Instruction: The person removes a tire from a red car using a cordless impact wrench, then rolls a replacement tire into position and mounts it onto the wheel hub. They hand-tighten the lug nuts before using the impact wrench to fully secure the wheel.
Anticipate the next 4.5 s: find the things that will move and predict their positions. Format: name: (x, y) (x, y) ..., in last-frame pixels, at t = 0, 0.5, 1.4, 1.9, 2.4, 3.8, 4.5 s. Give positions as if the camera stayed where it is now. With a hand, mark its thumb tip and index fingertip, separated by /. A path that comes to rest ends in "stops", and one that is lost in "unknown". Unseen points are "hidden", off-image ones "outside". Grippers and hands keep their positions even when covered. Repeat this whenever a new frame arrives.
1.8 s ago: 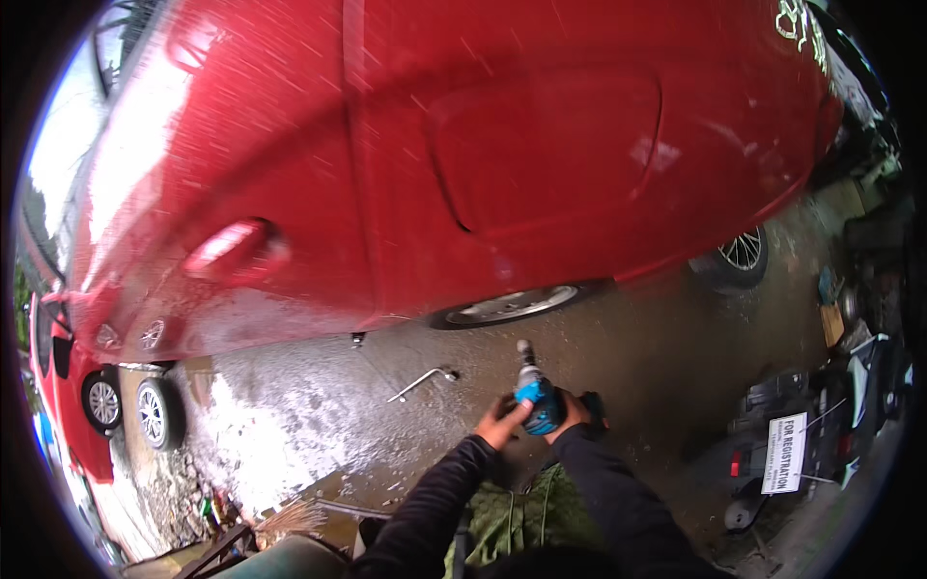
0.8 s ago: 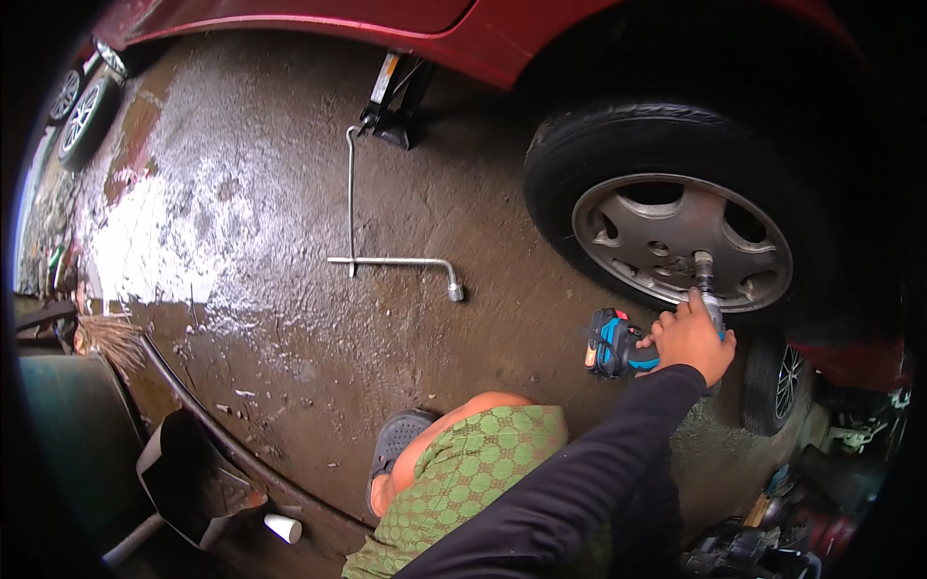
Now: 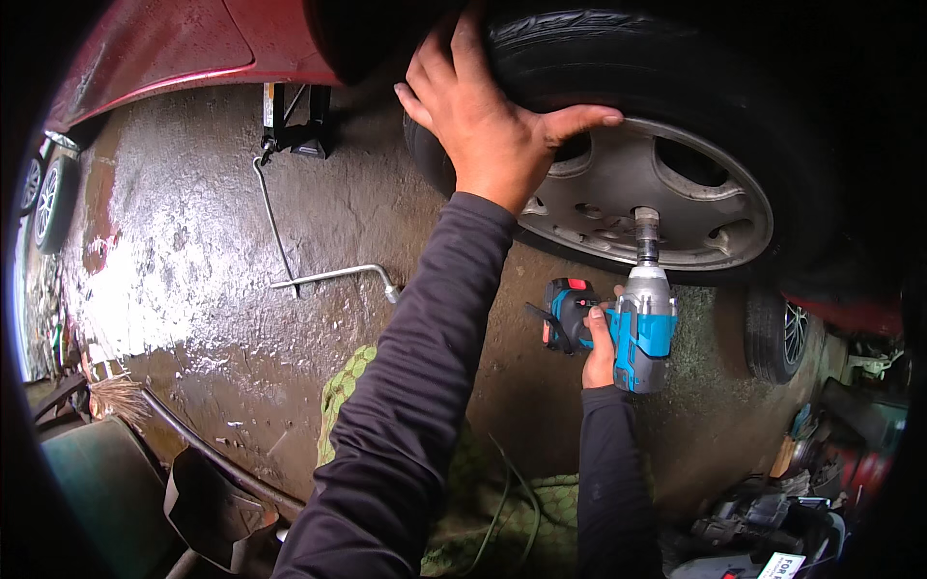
blue cordless impact wrench: (632, 321) (624, 315) (612, 310) (607, 310) (586, 366) (553, 310) (571, 319)
left hand: (605, 124)/(476, 4) (598, 128)/(466, 15) (596, 122)/(471, 17) (548, 129)/(461, 77) (538, 191)/(528, 197) (563, 239)/(553, 233) (574, 239)/(554, 247)
right hand: (595, 311)/(618, 291) (589, 306)/(606, 291) (574, 297)/(590, 287) (568, 295)/(585, 285) (576, 388)/(594, 363) (554, 294)/(568, 285) (523, 308)/(527, 305)

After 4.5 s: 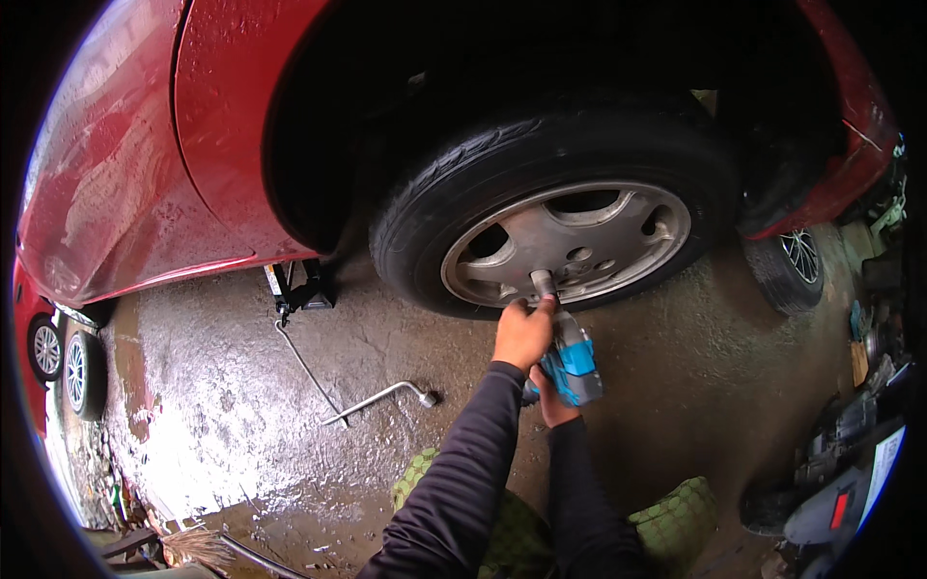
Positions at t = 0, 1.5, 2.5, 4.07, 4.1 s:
blue cordless impact wrench: (571, 359) (619, 340) (617, 345) (581, 352) (584, 352)
left hand: (541, 296)/(532, 309) (607, 305)/(597, 305) (557, 285)/(557, 292) (561, 294)/(562, 310) (562, 294)/(563, 310)
right hand: (528, 368)/(532, 364) (598, 342)/(609, 326) (580, 351)/(590, 338) (541, 344)/(544, 333) (542, 345)/(546, 335)

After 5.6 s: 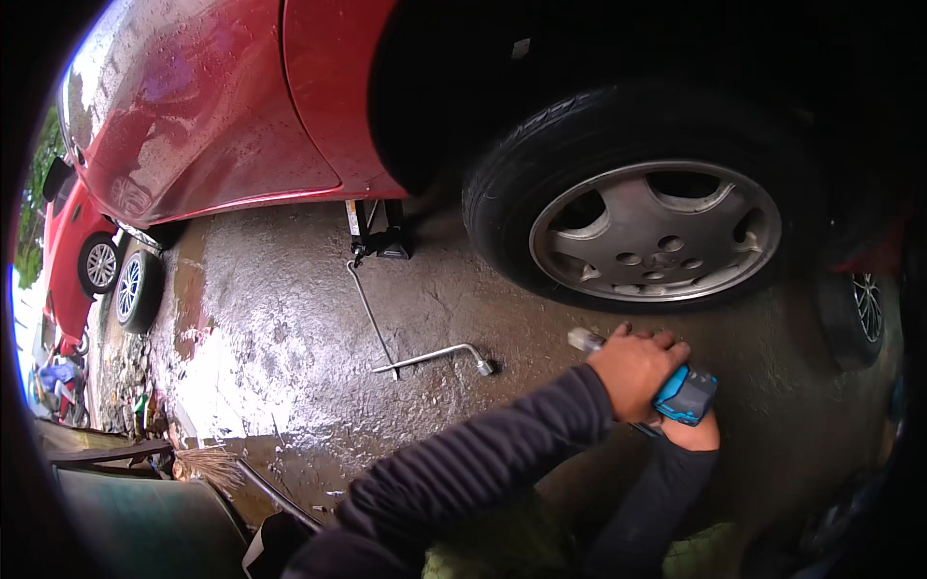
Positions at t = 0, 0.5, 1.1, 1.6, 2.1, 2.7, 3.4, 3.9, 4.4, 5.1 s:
blue cordless impact wrench: (672, 388) (418, 287) (411, 276) (403, 260) (402, 258) (423, 279) stops
tire with plain silver rim: (649, 214) (649, 214) (649, 214) (649, 214) (649, 214) (649, 214) (649, 214) (649, 214) (649, 214) (651, 291)
bunch of metal lug nuts: (591, 405) (591, 405) (579, 379) (613, 353) (638, 385) (694, 474) stops
left hand: (652, 417)/(679, 354) (405, 302)/(399, 262) (403, 285)/(392, 252) (392, 268)/(384, 237) (377, 257)/(367, 223) (601, 399)/(610, 372) (710, 437)/(723, 416) (669, 467)/(673, 443) (663, 450)/(656, 428) (652, 198)/(661, 209)
right hand: (643, 403)/(647, 378) (543, 414)/(557, 370) (572, 385)/(580, 373) (609, 360)/(612, 342) (638, 393)/(637, 375) (665, 563)/(676, 539) (530, 568)/(533, 571) outside (665, 515)/(677, 505) (737, 229)/(692, 202)

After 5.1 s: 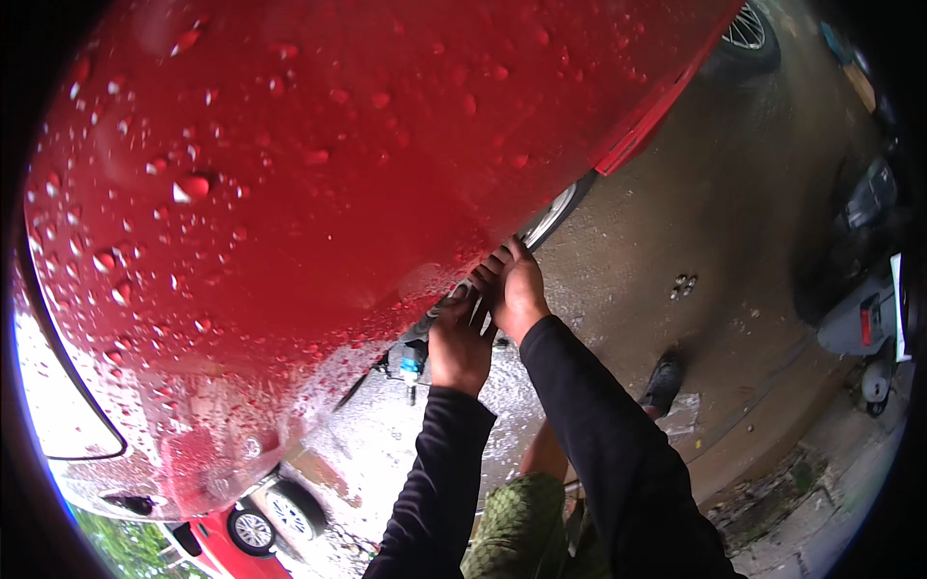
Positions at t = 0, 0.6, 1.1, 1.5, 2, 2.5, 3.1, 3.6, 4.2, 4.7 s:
tire with plain silver rim: (533, 232) (489, 270) (507, 264) (491, 256) (501, 243) (483, 242) (550, 278) (619, 326) (661, 289) (719, 239)
left hand: (453, 302)/(465, 285) (426, 313)/(392, 283) (425, 308)/(376, 278) (383, 274)/(350, 257) (367, 243)/(352, 229) (361, 256)/(353, 240) (478, 341)/(426, 310) (595, 368)/(565, 322) (677, 207)/(648, 240) (675, 302)/(641, 225)
right hand: (516, 232)/(482, 235) (559, 186)/(521, 193) (576, 198)/(526, 204) (579, 193)/(517, 206) (467, 247)/(470, 226) (471, 254)/(467, 241) (612, 338)/(572, 306) (683, 375)/(658, 344) (641, 398)/(656, 376) (801, 269)/(769, 287)

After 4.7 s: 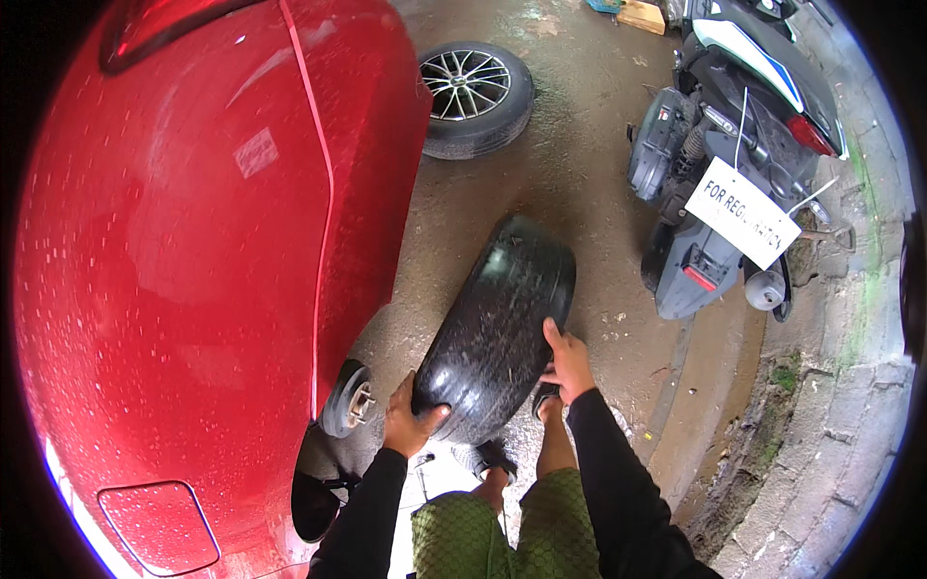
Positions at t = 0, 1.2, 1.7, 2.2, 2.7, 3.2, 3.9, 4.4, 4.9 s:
tire with plain silver rim: (495, 330) (562, 133) (575, 71) (595, 30) (592, 3) outside outside outside outside
left hand: (448, 411)/(410, 374) (511, 137)/(504, 150) (523, 81)/(519, 96) (581, 55)/(551, 58) (582, 22)/(560, 34) outside outside outside (469, 65)/(460, 78)
right hand: (549, 325)/(545, 344) (565, 197)/(600, 198) (617, 53)/(627, 70) (624, 15)/(640, 36) (622, 3)/(628, 15) outside outside (572, 1)/outside outside

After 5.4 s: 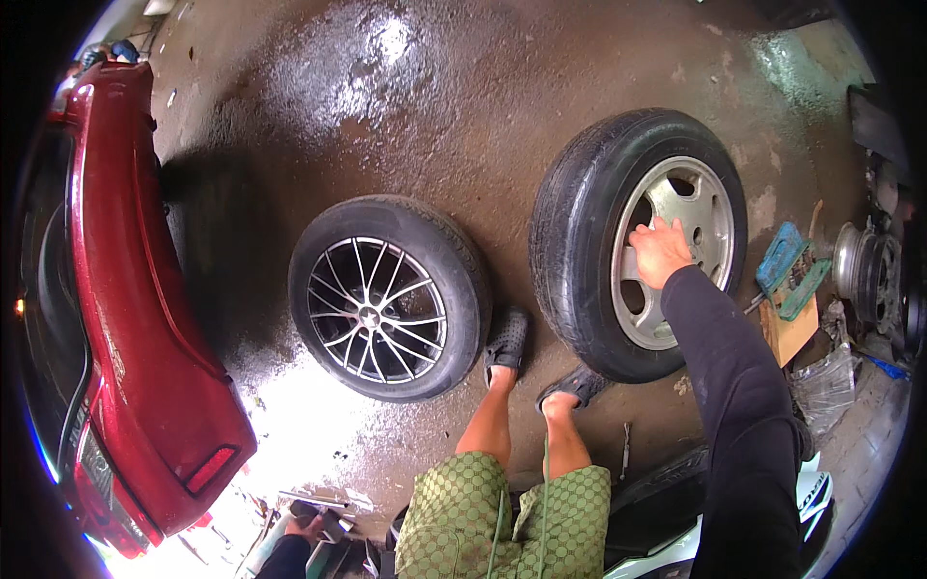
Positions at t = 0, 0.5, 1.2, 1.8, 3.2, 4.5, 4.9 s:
tire with plain silver rim: (640, 246) (619, 232) (579, 258) stops
tire with black multi-spoke alloy rim: (385, 301) (385, 301) (385, 301) (385, 306) (318, 305) (330, 456) (328, 489)
left hand: (319, 518)/(316, 526) (328, 529)/(329, 537) (452, 528)/(458, 531) (435, 532)/(442, 529) (271, 369)/(257, 374) (335, 507)/(353, 479) (358, 514)/(378, 509)
right hand: (644, 255)/(638, 246) (593, 252)/(593, 235) (562, 368)/(568, 334) (421, 345)/(432, 293) (393, 292)/(409, 305) (317, 485)/(285, 434) (293, 511)/(274, 469)

